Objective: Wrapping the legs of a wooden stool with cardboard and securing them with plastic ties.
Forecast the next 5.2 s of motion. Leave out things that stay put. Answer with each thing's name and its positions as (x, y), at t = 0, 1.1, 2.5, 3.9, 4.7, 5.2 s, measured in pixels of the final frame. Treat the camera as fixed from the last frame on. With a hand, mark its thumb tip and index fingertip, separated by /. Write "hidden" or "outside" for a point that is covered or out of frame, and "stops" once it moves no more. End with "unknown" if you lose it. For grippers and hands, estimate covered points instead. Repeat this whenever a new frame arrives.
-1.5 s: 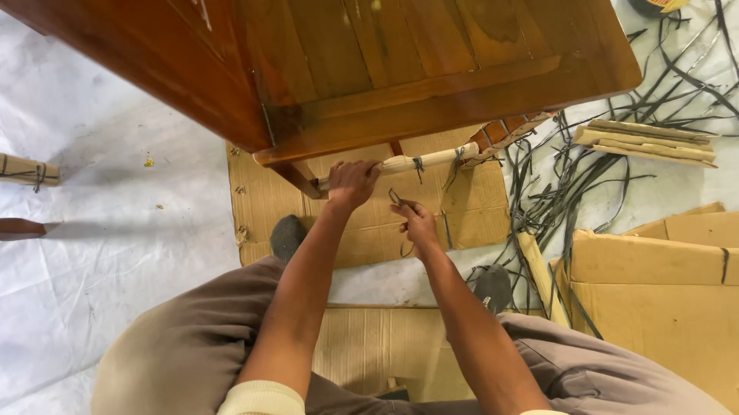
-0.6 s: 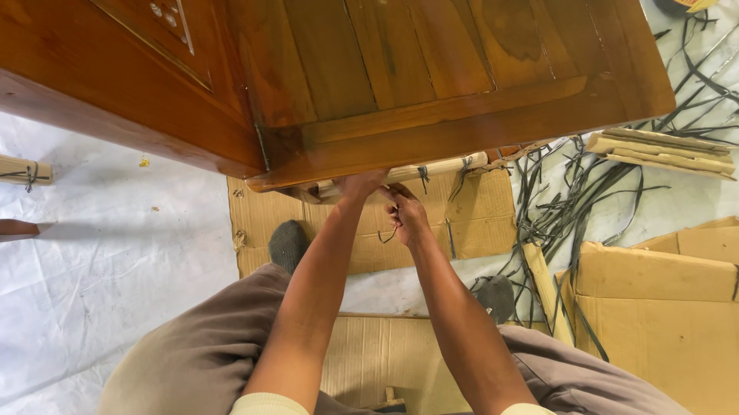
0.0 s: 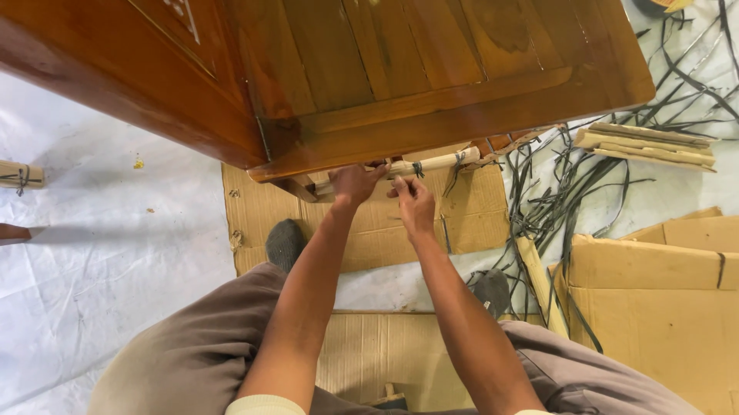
left hand: (393, 165)/(366, 185) (387, 168)/(385, 166) (392, 176)/(392, 168) (391, 175)/(391, 170) (387, 159)/(383, 164) (390, 157)/(385, 163)
right hand: (398, 178)/(392, 186) (423, 151)/(405, 159) (391, 188)/(398, 191) (394, 170)/(399, 169) (393, 174)/(390, 174) (399, 168)/(398, 171)

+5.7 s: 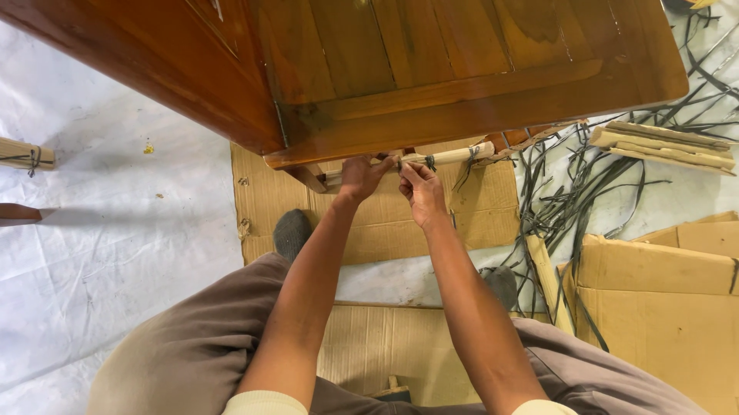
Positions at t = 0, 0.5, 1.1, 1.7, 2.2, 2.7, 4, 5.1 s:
left hand: (399, 159)/(391, 159) (396, 153)/(377, 172) (394, 149)/(377, 171) (399, 154)/(388, 161) (390, 172)/(394, 163) (393, 169)/(395, 165) stops
right hand: (405, 166)/(404, 166) (408, 176)/(408, 177) (405, 180)/(401, 185) (405, 167)/(404, 162) (398, 170)/(398, 170) (400, 164)/(404, 167) (397, 170)/(396, 167) (399, 182)/(400, 185)

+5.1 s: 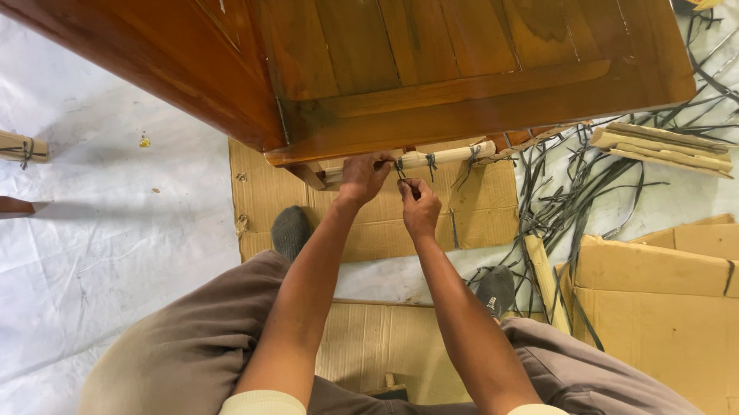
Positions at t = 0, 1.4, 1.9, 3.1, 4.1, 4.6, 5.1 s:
black plastic tie: hidden hidden (532, 228) (438, 209) (418, 201) (409, 216) (390, 217)
left hand: (390, 166)/(393, 160) (447, 239)/(457, 232) (450, 259)/(454, 257) (438, 220)/(434, 218) (402, 232)/(401, 228) (378, 199)/(384, 188) (361, 178)/(359, 161)
right hand: (400, 182)/(401, 186) (476, 242)/(477, 240) (513, 242)/(524, 233) (440, 243)/(438, 229) (429, 193)/(414, 194) (410, 195)/(406, 190) (390, 206)/(387, 200)

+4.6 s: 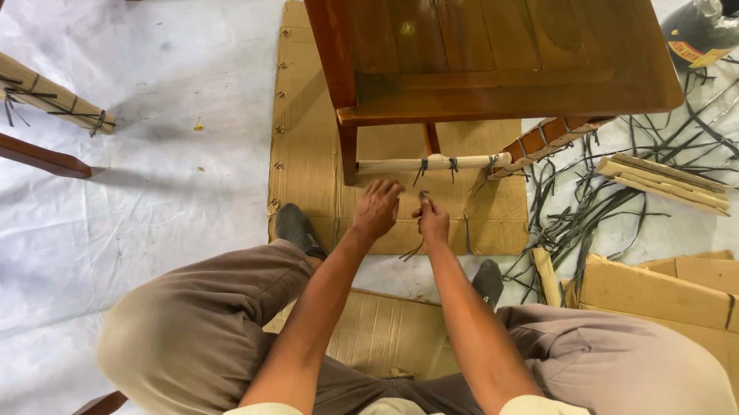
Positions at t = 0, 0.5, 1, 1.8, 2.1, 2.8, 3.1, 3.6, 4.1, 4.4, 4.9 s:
black plastic tie: (421, 219) (404, 219) (396, 211) (387, 192) (383, 174) (387, 171) (389, 171) (389, 162) (389, 160) stops
left hand: (395, 199)/(402, 190) (381, 180)/(381, 164) (383, 168)/(375, 165) (388, 152)/(383, 156) (384, 159)/(383, 155) (388, 167)/(389, 162) (390, 164)/(389, 161) (386, 163)/(388, 160) (388, 158)/(390, 153) (384, 156)/(385, 148) (387, 160)/(385, 162)
right hand: (425, 199)/(421, 195) (405, 209)/(402, 203) (395, 187)/(392, 178) (391, 180)/(385, 177) (386, 185)/(388, 185) (390, 184)/(387, 177) (389, 177)/(390, 176) (396, 162)/(395, 160) (391, 164)/(393, 166) (391, 163)/(393, 167) (393, 158)/(390, 166)

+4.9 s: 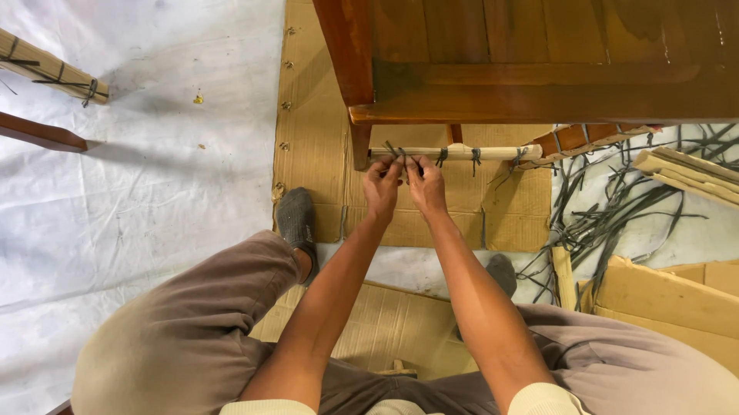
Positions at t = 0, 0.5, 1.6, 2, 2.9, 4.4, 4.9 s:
right hand: (409, 158)/(404, 166) (402, 162)/(399, 167) (403, 173)/(400, 174) (399, 170)/(400, 173) (393, 160)/(389, 155) stops

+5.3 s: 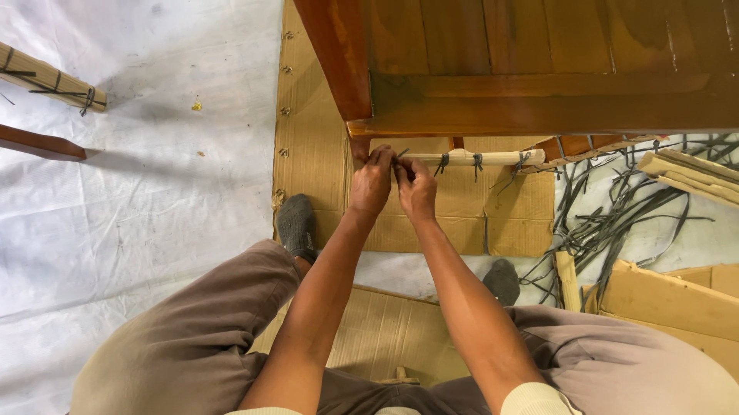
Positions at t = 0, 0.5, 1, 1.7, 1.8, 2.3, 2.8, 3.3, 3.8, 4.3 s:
black plastic tie: hidden hidden hidden hidden hidden hidden hidden hidden (572, 228) (514, 210)
left hand: (391, 164)/(394, 157) (391, 168)/(391, 151) (393, 158)/(391, 158) (389, 150)/(383, 158) (389, 150)/(383, 156) (399, 161)/(393, 145) (440, 215)/(451, 194) (460, 246)/(464, 242) (469, 257)/(474, 245) (477, 233)/(478, 222)
right hand: (395, 165)/(394, 162) (395, 163)/(396, 160) (396, 166)/(395, 159) (395, 183)/(393, 184) (394, 186)/(393, 189) (403, 217)/(403, 217) (455, 229)/(452, 228) (504, 239)/(505, 236) (556, 235)/(566, 232) (495, 238)/(498, 222)

